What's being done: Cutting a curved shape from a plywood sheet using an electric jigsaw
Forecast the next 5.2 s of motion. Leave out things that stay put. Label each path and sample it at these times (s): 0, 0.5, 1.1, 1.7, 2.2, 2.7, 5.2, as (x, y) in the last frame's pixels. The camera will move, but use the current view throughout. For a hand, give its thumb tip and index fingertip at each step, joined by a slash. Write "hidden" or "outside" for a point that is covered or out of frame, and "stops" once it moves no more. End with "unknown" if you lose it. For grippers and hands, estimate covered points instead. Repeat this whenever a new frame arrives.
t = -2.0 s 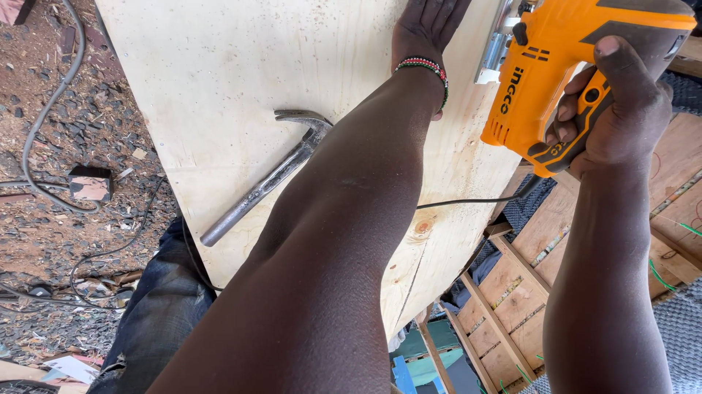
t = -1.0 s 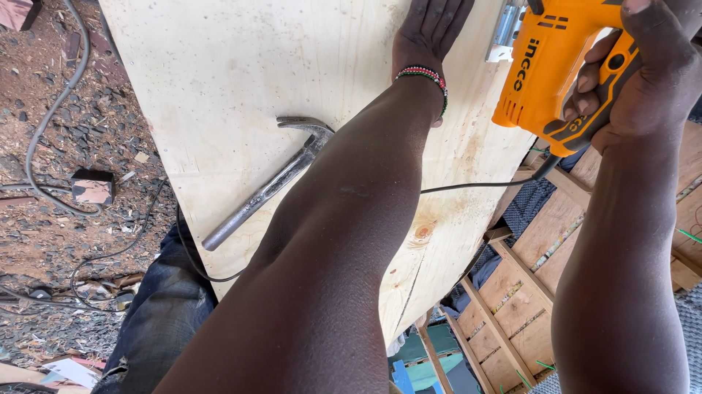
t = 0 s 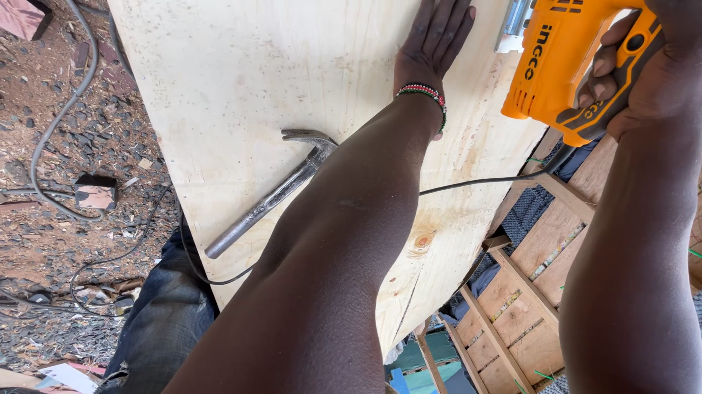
orange electric jigsaw: (580, 30) (590, 11) outside outside outside outside outside
left hand: (440, 123)/(453, 10) (434, 131)/(460, 9) outside outside outside outside outside
right hand: outside/(614, 42) outside/(616, 19) outside/(636, 5) outside outside outside outside

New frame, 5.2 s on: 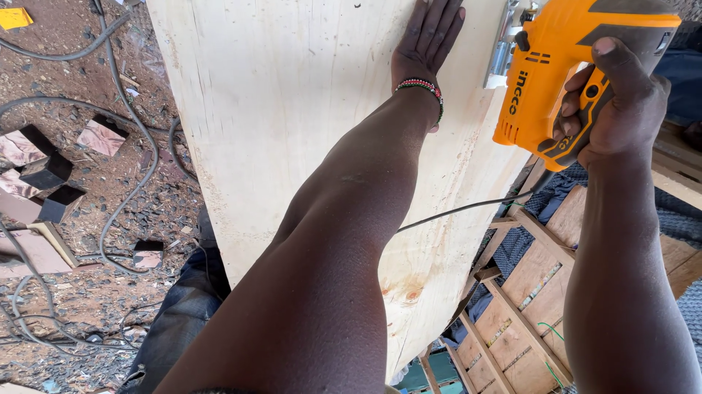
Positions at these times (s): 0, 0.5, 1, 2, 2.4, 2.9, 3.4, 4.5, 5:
orange electric jigsaw: (557, 68) (549, 63) (558, 50) (584, 8) outside outside outside outside outside
left hand: (413, 120)/(424, 7) (419, 79)/(459, 7) (429, 99)/(463, 12) (429, 115)/(463, 5) (428, 121)/(460, 6) (416, 97)/(458, 6) (407, 89)/(459, 8) (427, 110)/(459, 6) (416, 91)/(460, 9)
right hand: (600, 48)/(572, 87) (422, 58)/(474, 12) unknown

